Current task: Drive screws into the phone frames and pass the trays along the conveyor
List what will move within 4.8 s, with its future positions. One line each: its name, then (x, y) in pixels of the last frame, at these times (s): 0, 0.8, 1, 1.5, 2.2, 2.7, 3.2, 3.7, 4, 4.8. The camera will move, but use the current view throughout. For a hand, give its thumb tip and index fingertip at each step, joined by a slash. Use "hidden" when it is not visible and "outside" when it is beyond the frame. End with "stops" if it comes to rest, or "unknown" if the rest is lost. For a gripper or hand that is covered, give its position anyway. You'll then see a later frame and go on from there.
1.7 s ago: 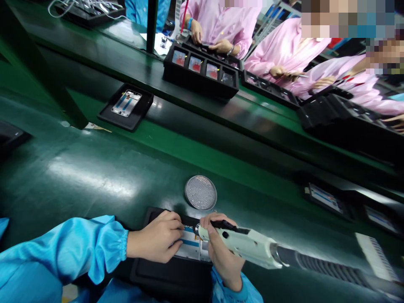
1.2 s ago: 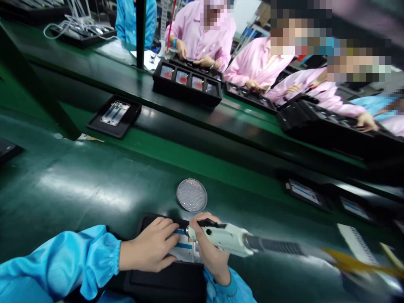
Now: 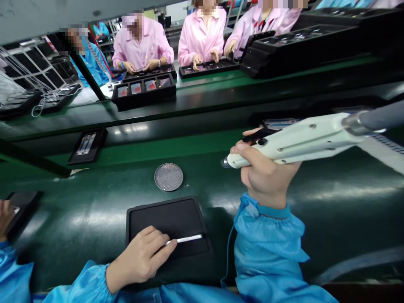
white electric screwdriver: (297, 141) (282, 142) (282, 142) (277, 144) (270, 144) (267, 145) (265, 145) (263, 145) (258, 145) (252, 145)
left hand: (162, 250)/(176, 242) (166, 249)/(181, 240) (165, 250)/(182, 241) (169, 252)/(188, 242) (169, 250)/(186, 240) (170, 250)/(183, 242) (171, 250)/(189, 241) (169, 250)/(189, 240) (170, 253)/(189, 241) (166, 250)/(178, 243)
right hand: (238, 144)/(247, 137) (232, 144)/(239, 137) (232, 144)/(239, 137) (228, 144)/(239, 137) (227, 145)/(235, 137) (225, 145)/(233, 138) (224, 146)/(232, 138) (223, 146)/(229, 138) (221, 147)/(226, 139) (217, 148)/(221, 140)

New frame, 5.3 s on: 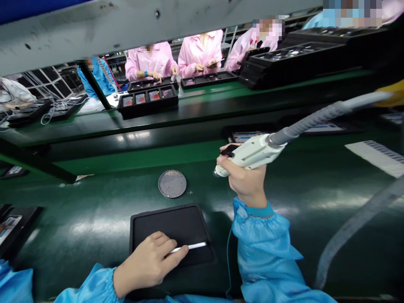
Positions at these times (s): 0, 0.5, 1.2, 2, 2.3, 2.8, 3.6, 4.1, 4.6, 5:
white electric screwdriver: (250, 155) (248, 155) (246, 156) (262, 151) (253, 152) (239, 149) (277, 141) (232, 151) (173, 163) (172, 164)
black tray: (170, 240) (170, 240) (170, 240) (176, 224) (150, 152) (138, 151) stops
phone frame with blue strips: (180, 248) (179, 248) (180, 247) (169, 216) (147, 145) (136, 147) stops
black tray: (248, 135) (248, 135) (248, 135) (248, 135) (248, 135) (248, 135) (192, 162) (155, 223) (162, 221) (162, 221)
phone frame with blue strips: (248, 136) (248, 136) (248, 136) (248, 136) (248, 136) (248, 136) (192, 151) (150, 223) (175, 226) (179, 228)
left hand: (174, 256)/(187, 248) (174, 256)/(187, 248) (171, 255)/(191, 244) (148, 202)/(152, 203) (140, 151)/(137, 149) (187, 154)/(185, 149) (160, 189)/(160, 186) (156, 249)/(150, 240) (175, 231)/(173, 228) (174, 229)/(173, 228)
right hand: (218, 156)/(222, 149) (218, 157)/(222, 150) (217, 157)/(222, 150) (228, 150)/(238, 144) (229, 149)/(237, 143) (221, 154)/(223, 148) (251, 146)/(254, 139) (209, 153)/(218, 143) (160, 168)/(162, 163) (159, 170)/(160, 165)

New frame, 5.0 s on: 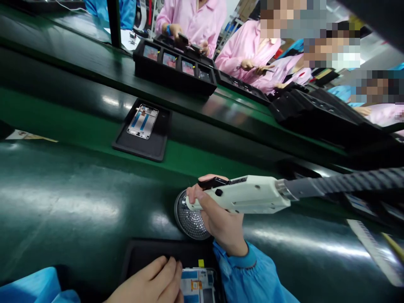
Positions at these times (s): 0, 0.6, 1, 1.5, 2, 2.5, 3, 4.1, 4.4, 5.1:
white electric screwdriver: (243, 195) (243, 198) hidden outside outside outside outside hidden hidden hidden
phone frame with blue strips: (186, 286) (187, 289) (188, 302) (185, 294) (185, 295) (185, 296) (185, 297) hidden hidden hidden
left hand: (180, 291)/(178, 285) (179, 293)/(177, 287) outside/(176, 291) outside/(178, 301) outside/(181, 302) outside/(181, 300) outside/(183, 291) outside outside outside
right hand: (198, 189)/(204, 180) (201, 190)/(207, 179) (278, 285)/(289, 266) outside/(238, 276) outside/(215, 263) (208, 286)/(212, 274) (206, 289)/(209, 277) outside outside outside

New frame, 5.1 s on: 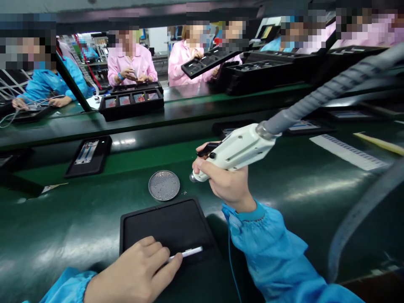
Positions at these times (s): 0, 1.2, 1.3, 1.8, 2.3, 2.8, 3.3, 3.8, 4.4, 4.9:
white electric screwdriver: (235, 151) (234, 151) (232, 151) (231, 151) (228, 152) (228, 154) (225, 154) (223, 155) (272, 136) (259, 135)
black tray: (167, 240) (167, 240) (167, 240) (167, 240) (167, 240) (167, 240) (167, 240) (166, 243) (154, 190) (138, 144)
phone frame with blue strips: (175, 256) (178, 255) (177, 254) (176, 252) (176, 252) (176, 256) (175, 252) (152, 235) hidden (123, 124)
left hand: (163, 269)/(183, 255) (167, 268)/(181, 256) (167, 267)/(181, 255) (167, 262)/(185, 248) (167, 264)/(185, 248) (167, 262)/(177, 269) (165, 260)/(172, 265) (150, 214)/(152, 215) (137, 176)/(136, 178) (130, 150)/(125, 148)
right hand: (196, 159)/(200, 150) (195, 160)/(200, 151) (195, 160)/(200, 150) (194, 160)/(198, 150) (193, 161)/(196, 152) (192, 162)/(196, 153) (190, 163)/(193, 155) (192, 162)/(196, 154) (228, 137)/(244, 136) (230, 136)/(236, 133)

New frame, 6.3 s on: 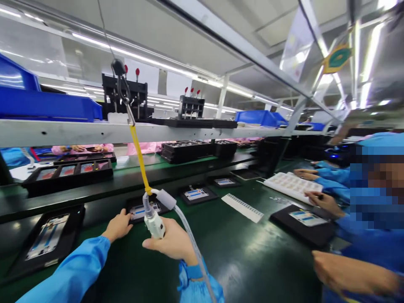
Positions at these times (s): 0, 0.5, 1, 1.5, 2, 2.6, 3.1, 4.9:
black tray: (143, 210) (136, 214) (136, 218) (136, 216) (133, 214) (130, 214) (129, 210) outside
phone frame with blue strips: (141, 210) (134, 216) (134, 219) (133, 216) (130, 215) (127, 214) (126, 210) hidden
left hand: (133, 225)/(131, 218) (122, 227)/(120, 223) (124, 233)/(122, 227) (124, 236)/(123, 226) (129, 234)/(129, 224) (120, 231)/(118, 224) (117, 228)/(118, 221) unknown
right hand: (145, 244)/(149, 233) (144, 244)/(148, 233) (143, 245)/(148, 237) (145, 243)/(149, 234) (146, 241)/(152, 235) (147, 241)/(154, 236) (145, 241)/(149, 233) (136, 235)/(144, 220)

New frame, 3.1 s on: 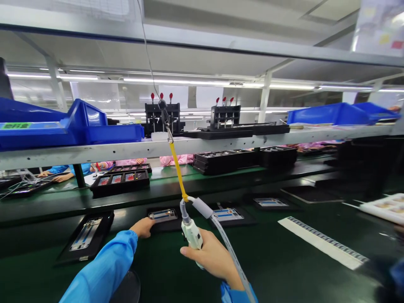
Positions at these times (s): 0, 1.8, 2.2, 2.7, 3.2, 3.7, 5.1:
white electric screwdriver: (193, 236) (189, 229) (181, 232) (121, 255) (119, 259) (121, 259) outside
black tray: (165, 218) outside outside stops
phone frame with blue strips: (163, 216) outside outside outside outside outside outside
left hand: (155, 233)/(155, 226) outside outside outside outside outside outside
right hand: (184, 249)/(187, 243) (174, 241)/(180, 229) (164, 237)/(175, 227) (108, 264)/(115, 254) (108, 269)/(113, 260) (108, 271)/(113, 263) outside

